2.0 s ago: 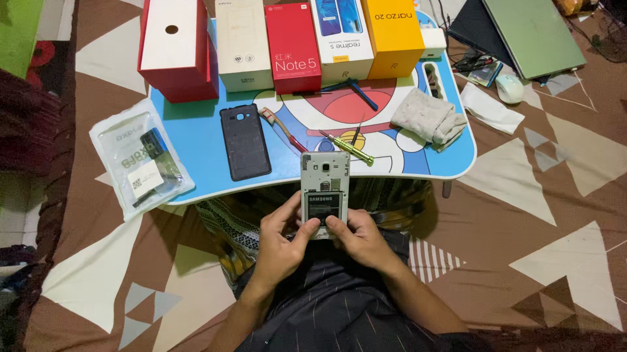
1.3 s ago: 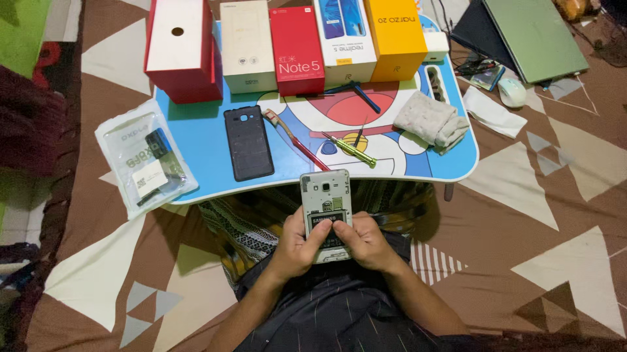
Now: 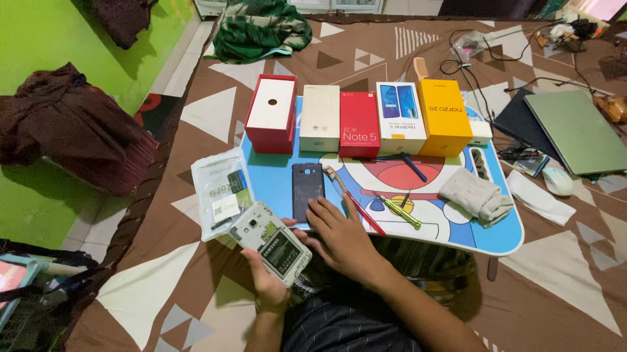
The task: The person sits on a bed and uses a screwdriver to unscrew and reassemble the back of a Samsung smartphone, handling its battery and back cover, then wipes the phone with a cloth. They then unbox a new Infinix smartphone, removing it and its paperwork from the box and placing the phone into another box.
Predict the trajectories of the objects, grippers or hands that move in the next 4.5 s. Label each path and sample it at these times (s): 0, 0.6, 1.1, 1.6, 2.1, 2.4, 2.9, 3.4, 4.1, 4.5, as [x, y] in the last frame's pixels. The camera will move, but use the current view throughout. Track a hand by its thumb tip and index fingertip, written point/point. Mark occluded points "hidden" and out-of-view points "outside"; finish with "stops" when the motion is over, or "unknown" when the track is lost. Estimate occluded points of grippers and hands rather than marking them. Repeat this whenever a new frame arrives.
Samsung smartphone: [271, 243] [306, 230] [329, 228] [352, 243] [357, 249] [361, 252] [370, 262] [373, 279] [387, 295] [382, 293]
black phone back cover: [308, 191] [386, 208] [358, 237] [352, 245] [356, 251] [360, 253] [368, 263] [371, 281] [384, 299] [379, 297]
left hand: [241, 252]/[279, 219] [273, 231]/[319, 207] [330, 232]/[363, 222] [348, 234]/[372, 217] [354, 240]/[380, 230] [357, 242]/[384, 233] [368, 251]/[394, 248] [365, 257]/[388, 247] [388, 284]/[406, 280] [382, 272]/[399, 272]
right hand: [311, 238]/[308, 213] [397, 249]/[392, 240] [372, 274]/[368, 282] [370, 274]/[363, 290] [377, 271]/[376, 298] [376, 273]/[385, 295] [382, 283]/[386, 292] [390, 284]/[390, 287] [393, 294]/[386, 291] [387, 288]/[383, 291]

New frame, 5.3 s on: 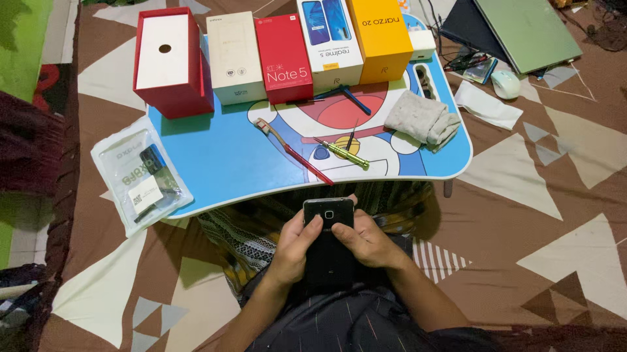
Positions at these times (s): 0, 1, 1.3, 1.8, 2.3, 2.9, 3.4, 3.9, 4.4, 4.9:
Samsung smartphone: [329, 238] [323, 219] [326, 217] [336, 225] [323, 223] [317, 215] [307, 207] [334, 210] [335, 220] [331, 238]
black phone back cover: [329, 239] [323, 219] [326, 217] [336, 225] [325, 220] [317, 215] [307, 207] [334, 213] [334, 225] hidden
left hand: [318, 218]/[338, 202] [307, 212]/[330, 202] [315, 220]/[338, 191] [319, 226]/[334, 187] [318, 231]/[300, 175] [315, 213]/[333, 196] [296, 214]/[288, 184] [324, 224]/[316, 210] [323, 225]/[318, 213] [326, 233]/[322, 228]
right hand: [335, 229]/[331, 238] [329, 233]/[319, 227] [333, 229]/[320, 231] [347, 229]/[324, 222] [348, 243]/[325, 241] [317, 248]/[312, 222] [334, 214]/[330, 200] [340, 217]/[347, 206] [338, 220]/[341, 213] [336, 245]/[341, 224]

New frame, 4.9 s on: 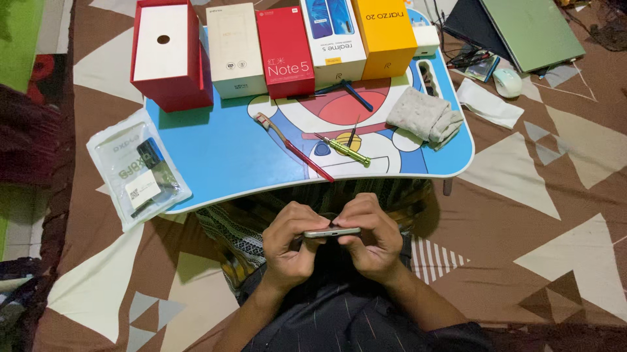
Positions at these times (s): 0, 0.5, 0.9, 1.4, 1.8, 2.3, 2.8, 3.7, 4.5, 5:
Samsung smartphone: [332, 236] [336, 238] [325, 232] [312, 215] [312, 216] [320, 207] [319, 209] [227, 167] [247, 143] [295, 146]
black phone back cover: hidden hidden hidden [313, 218] [312, 218] [320, 208] [319, 209] [227, 167] [247, 143] hidden
red toothbrush: [294, 149] [294, 149] [294, 149] [294, 149] [294, 149] [294, 149] [294, 149] [291, 125] [300, 89] [302, 88]
green-gold screwdriver: [347, 152] [347, 152] [347, 152] [347, 152] [347, 152] [347, 152] [347, 152] [319, 123] [341, 107] [354, 97]
thin black screwdriver: [351, 138] [351, 138] [351, 138] [351, 138] [351, 138] [351, 138] [351, 138] [348, 112] [355, 93] [359, 83]
left hand: [327, 230]/[323, 225] [335, 240]/[330, 227] [321, 235]/[318, 222] [321, 221]/[312, 217] [319, 225]/[312, 218] [304, 216]/[302, 205] [291, 215]/[294, 194] [209, 184]/[197, 170] [234, 155]/[224, 142] [271, 163]/[282, 146]
right hand: [337, 243]/[343, 222] [343, 244]/[347, 226] [328, 232]/[332, 220] [324, 227]/[330, 214] [327, 231]/[329, 220] [343, 216]/[344, 210] [350, 211]/[344, 199] [309, 148]/[312, 133] [332, 92]/[330, 77] [329, 158]/[322, 117]

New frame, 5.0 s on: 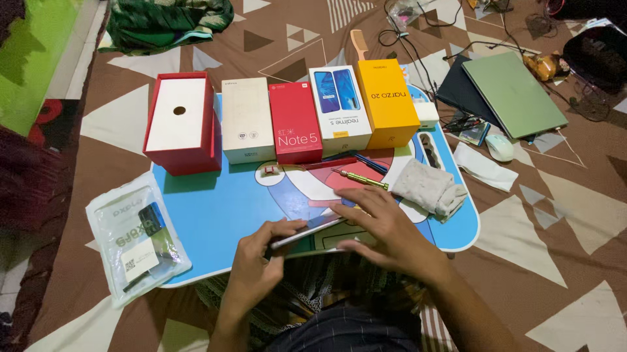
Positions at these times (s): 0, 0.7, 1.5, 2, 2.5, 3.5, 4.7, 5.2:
Samsung smartphone: [306, 233] [315, 237] [316, 247] [315, 240] [299, 247] [346, 191] [333, 192] [323, 212]
black phone back cover: hidden hidden [316, 248] [315, 240] [299, 248] [346, 191] hidden hidden
left hand: [279, 247]/[292, 232] [289, 247]/[298, 228] [318, 251]/[313, 244] [305, 242]/[312, 229] [264, 242]/[271, 231] [214, 137]/[136, 126] [301, 202]/[294, 183] [301, 215]/[302, 233]
right hand: [342, 248]/[336, 207] [335, 238]/[336, 221] [335, 249]/[340, 234] [319, 256]/[328, 218] [316, 260]/[309, 236] [362, 198]/[345, 179] [333, 222]/[343, 175] [338, 210]/[335, 202]

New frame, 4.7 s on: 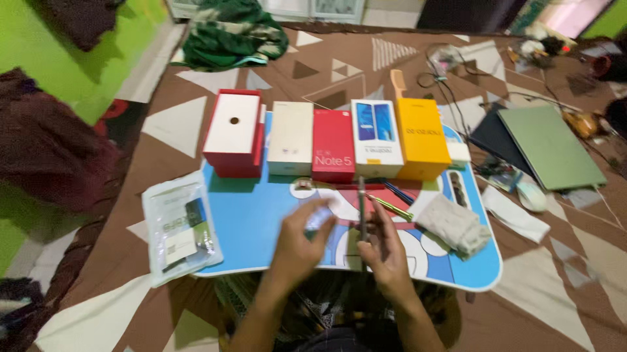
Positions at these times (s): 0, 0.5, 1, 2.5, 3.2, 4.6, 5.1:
Samsung smartphone: [362, 217] [351, 235] [319, 232] [224, 111] [226, 117] [229, 123] [229, 123]
cream phone box: [291, 137] [291, 137] [291, 137] [291, 137] [291, 137] [283, 171] [282, 210]
left hand: [334, 221]/[329, 203] [331, 234]/[329, 251] [297, 226]/[306, 216] [246, 157]/[200, 132] [250, 161]/[205, 135] [286, 226]/[246, 196] [308, 255]/[245, 212]
right hand: [359, 245]/[373, 203] [365, 234]/[363, 227] [335, 245]/[334, 236] [229, 147]/[213, 82] [233, 139]/[223, 98] [275, 141]/[279, 135] [300, 195]/[294, 170]

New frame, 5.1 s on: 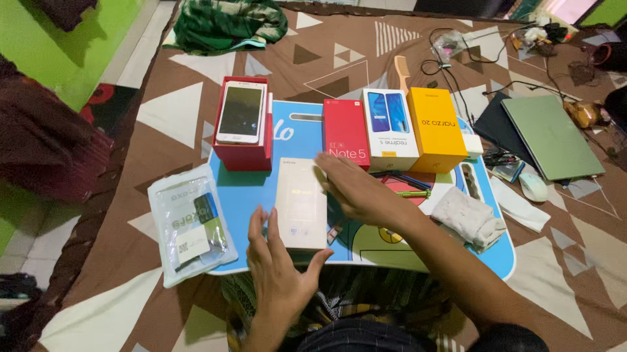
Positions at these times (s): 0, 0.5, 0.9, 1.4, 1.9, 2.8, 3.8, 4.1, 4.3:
red toothbrush: [338, 227] [371, 206] [412, 172] [431, 185] stops
cream phone box: [301, 205] [300, 208] [307, 210] [349, 228] [399, 225] [401, 222] [402, 225] [403, 220] [408, 224]
left hand: [331, 252]/[268, 209] [314, 252]/[262, 211] [309, 260]/[269, 212] [306, 269]/[310, 220] [365, 257]/[349, 189] [376, 250]/[348, 186] [375, 251]/[339, 184] [375, 249]/[339, 183] [379, 247]/[346, 184]
right hand: [323, 191]/[316, 164] [375, 207]/[372, 201] [426, 183]/[420, 173] [425, 207]/[423, 194] [405, 253]/[429, 200] [404, 251]/[438, 197] [407, 252]/[440, 200] [410, 249]/[440, 198] [414, 249]/[442, 198]

